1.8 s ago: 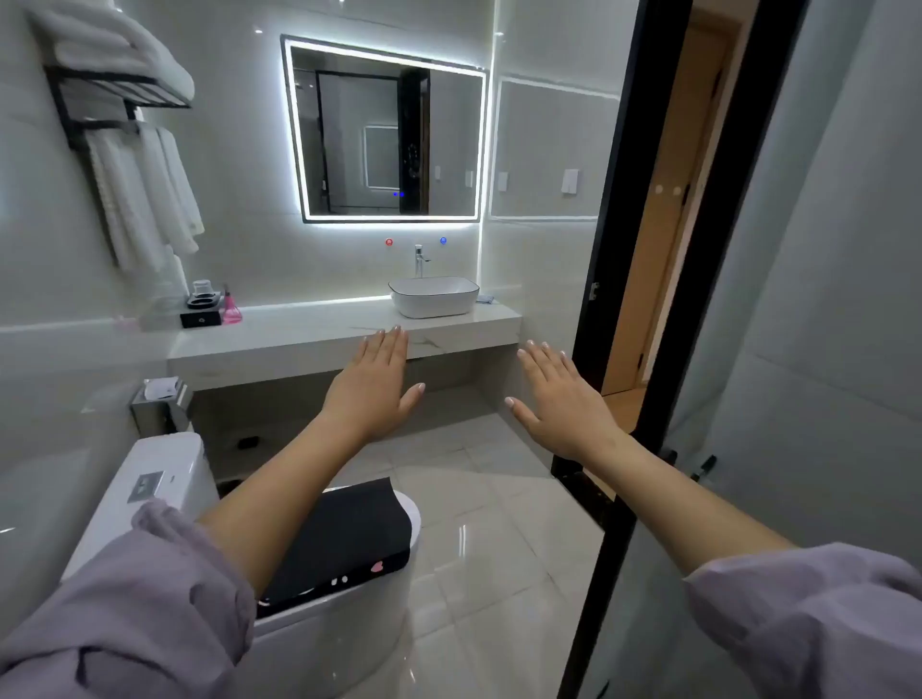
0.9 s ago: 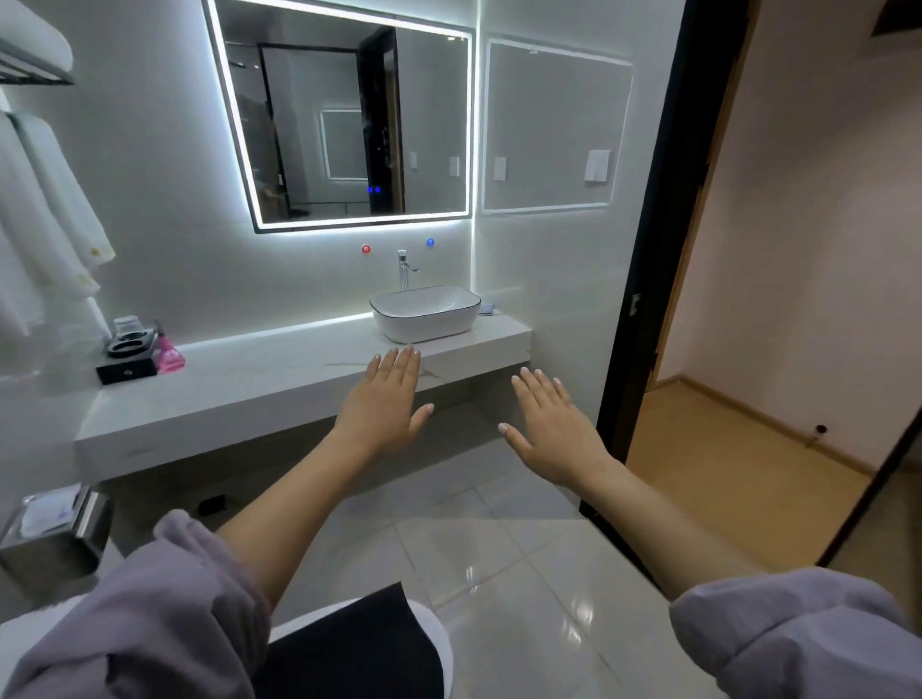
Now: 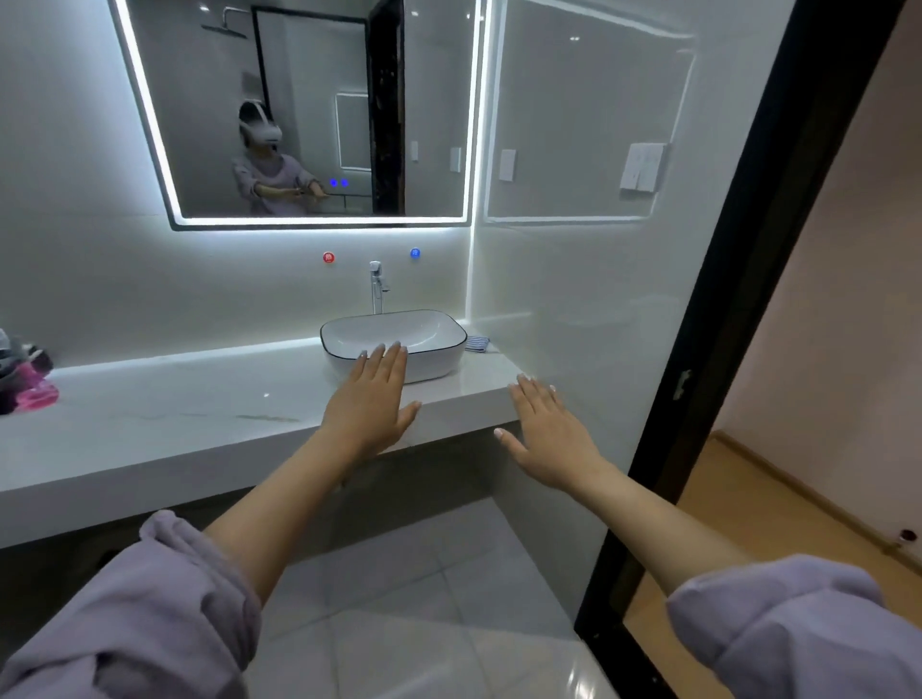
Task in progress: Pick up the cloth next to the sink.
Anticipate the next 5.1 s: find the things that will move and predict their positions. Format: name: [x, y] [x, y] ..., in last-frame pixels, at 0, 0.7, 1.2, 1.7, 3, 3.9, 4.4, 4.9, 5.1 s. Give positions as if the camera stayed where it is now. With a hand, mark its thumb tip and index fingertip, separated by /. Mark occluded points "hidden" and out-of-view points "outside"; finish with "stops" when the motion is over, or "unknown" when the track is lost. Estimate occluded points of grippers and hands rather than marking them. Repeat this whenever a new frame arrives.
blue and white zigzag cloth: [477, 343] [477, 343] [477, 343] [477, 343] [477, 343] [472, 351] [473, 325] [462, 294] [454, 287]
left hand: [419, 395]/[403, 341] [441, 332]/[430, 300] [442, 302]/[433, 280] [458, 288]/[448, 272] [470, 326]/[463, 325] [466, 342]/[460, 348] [467, 318]/[465, 322] [458, 286]/[456, 288] [447, 280]/[445, 282]
right hand: [498, 423]/[515, 375] [487, 344]/[499, 318] [482, 309]/[493, 291] [481, 298]/[488, 285] [479, 335]/[483, 336] [475, 343]/[485, 351] [474, 321]/[475, 322] [463, 290]/[462, 296] [456, 282]/[453, 289]

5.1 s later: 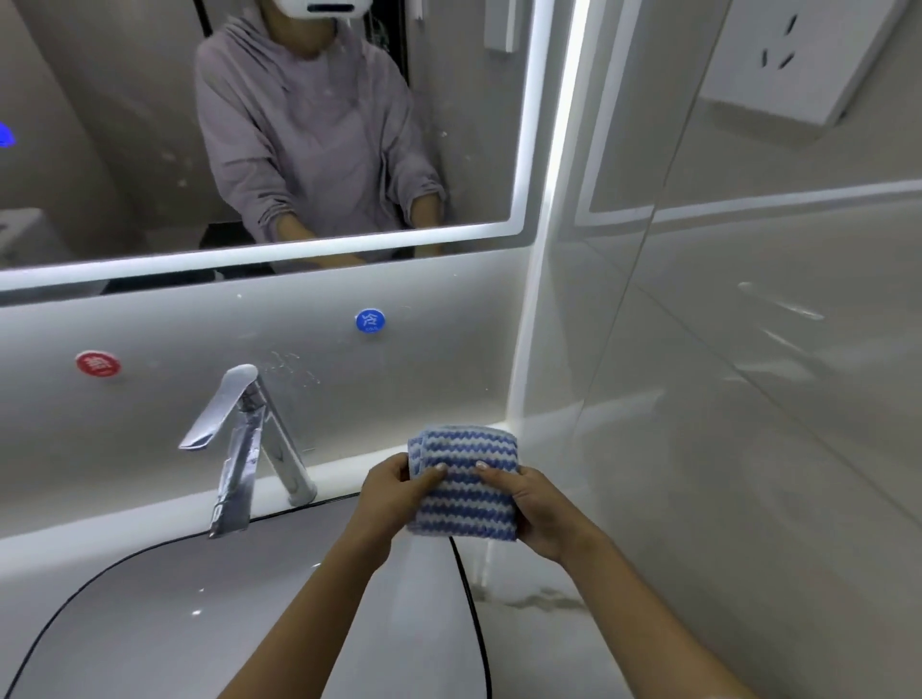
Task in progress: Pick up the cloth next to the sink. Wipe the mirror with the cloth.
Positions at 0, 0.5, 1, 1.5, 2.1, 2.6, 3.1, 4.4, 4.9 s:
blue and white zigzag cloth: [464, 483] [380, 539] [270, 589] outside outside outside outside outside outside
left hand: [445, 460]/[439, 460] [350, 523]/[345, 515] [232, 564]/[230, 554] outside outside outside outside outside outside
right hand: [472, 465]/[464, 470] [383, 517]/[385, 516] [282, 548]/[289, 540] outside outside outside outside outside outside

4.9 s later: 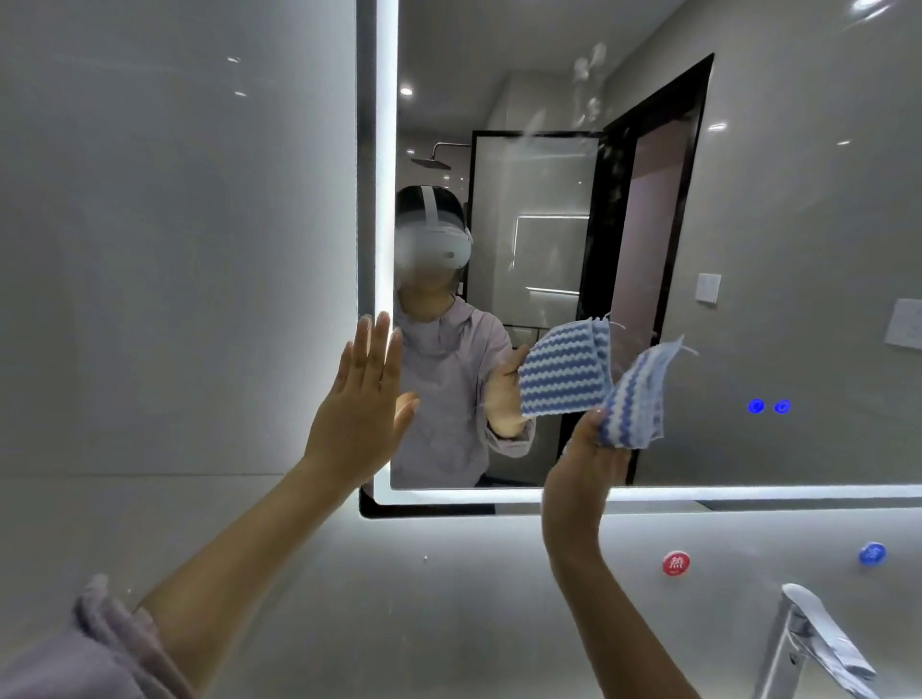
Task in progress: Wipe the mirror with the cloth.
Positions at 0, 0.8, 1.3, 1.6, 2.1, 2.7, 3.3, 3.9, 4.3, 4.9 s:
blue and white zigzag cloth: [638, 398] [511, 382] [506, 355] [492, 430] [479, 461] [501, 289] [514, 418] [547, 428] [587, 297] [567, 440]
right hand: [598, 412]/[612, 387] [471, 414]/[481, 368] [456, 387]/[473, 336] [445, 464]/[451, 416] [438, 491]/[447, 441] [448, 324]/[455, 268] [467, 451]/[469, 402] [508, 456]/[505, 410] [533, 328]/[546, 273] [525, 472]/[524, 425]

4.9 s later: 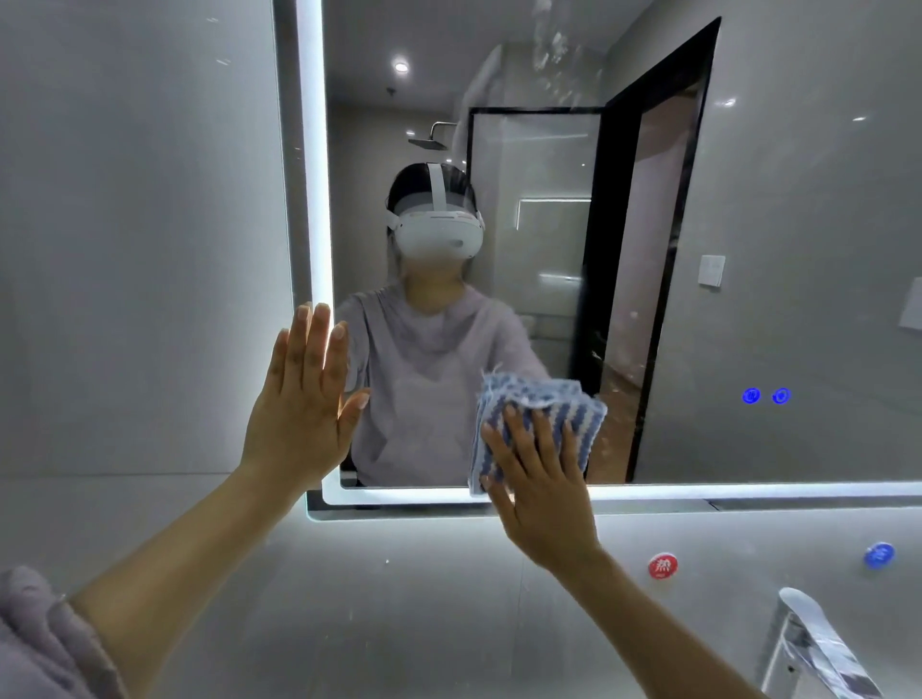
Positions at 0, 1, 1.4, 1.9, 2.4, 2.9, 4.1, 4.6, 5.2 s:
blue and white zigzag cloth: [537, 434] [641, 269] [640, 340] [650, 464] [698, 353] [713, 321] [701, 302] [691, 275] [548, 242]
right hand: [491, 469]/[490, 417] [577, 306]/[600, 244] [579, 374]/[604, 314] [603, 494]/[612, 442] [642, 377]/[658, 325] [657, 348]/[674, 296] [637, 330]/[663, 277] [626, 286]/[670, 239] [477, 278]/[503, 210]

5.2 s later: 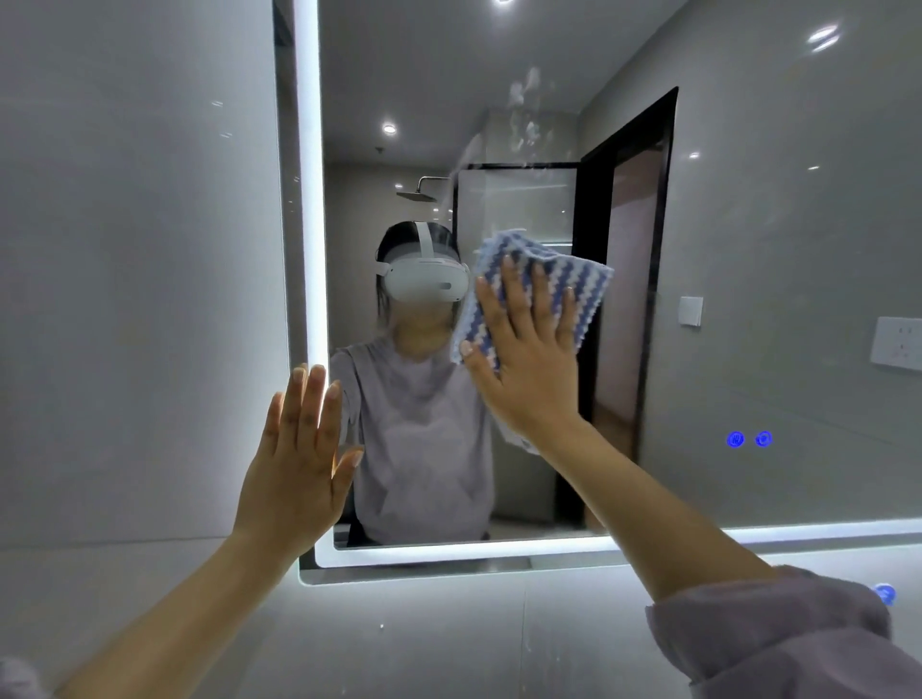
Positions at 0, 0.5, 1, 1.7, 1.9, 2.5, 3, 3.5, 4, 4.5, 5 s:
blue and white zigzag cloth: [532, 301] [379, 284] [470, 266] [715, 293] [707, 292] [501, 201] [376, 197] [434, 181] [593, 175] [691, 205] [584, 134]
right hand: [466, 336]/[488, 273] [338, 324]/[328, 264] [420, 303]/[425, 242] [664, 303]/[701, 258] [653, 293]/[692, 252] [430, 240]/[455, 170] [316, 245]/[320, 171] [382, 230]/[380, 152] [530, 220]/[546, 149] [627, 235]/[653, 176] [505, 165]/[548, 95]

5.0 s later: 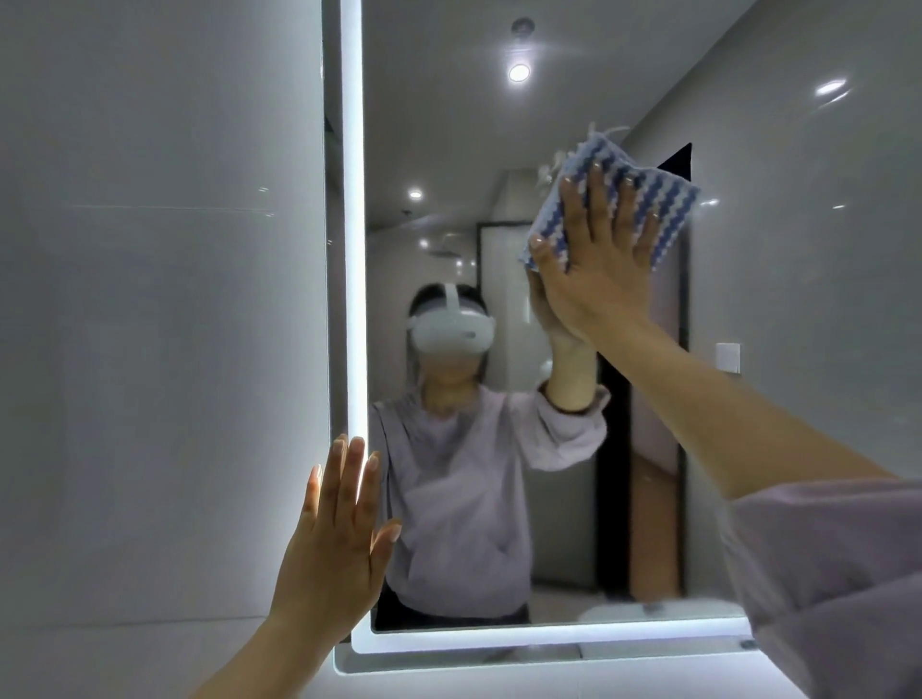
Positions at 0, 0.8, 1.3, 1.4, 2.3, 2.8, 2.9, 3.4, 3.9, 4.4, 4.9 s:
blue and white zigzag cloth: [612, 206] [394, 239] [520, 175] [567, 170] [687, 187] [683, 187] [662, 178] [422, 174] [508, 173] [735, 219] [681, 320]
left hand: [397, 520]/[372, 454] [399, 521]/[371, 459] [402, 514]/[373, 455] [403, 511]/[374, 455] [408, 453]/[361, 377] [425, 403]/[364, 337] stops
right hand: [537, 237]/[575, 172] [337, 292]/[340, 219] [458, 227]/[468, 154] [503, 216]/[520, 144] [618, 219]/[653, 157] [610, 216]/[650, 154] [589, 205]/[632, 144] [356, 226]/[371, 144] [453, 222]/[458, 143] [668, 247]/[706, 187] [618, 345]/[651, 288]

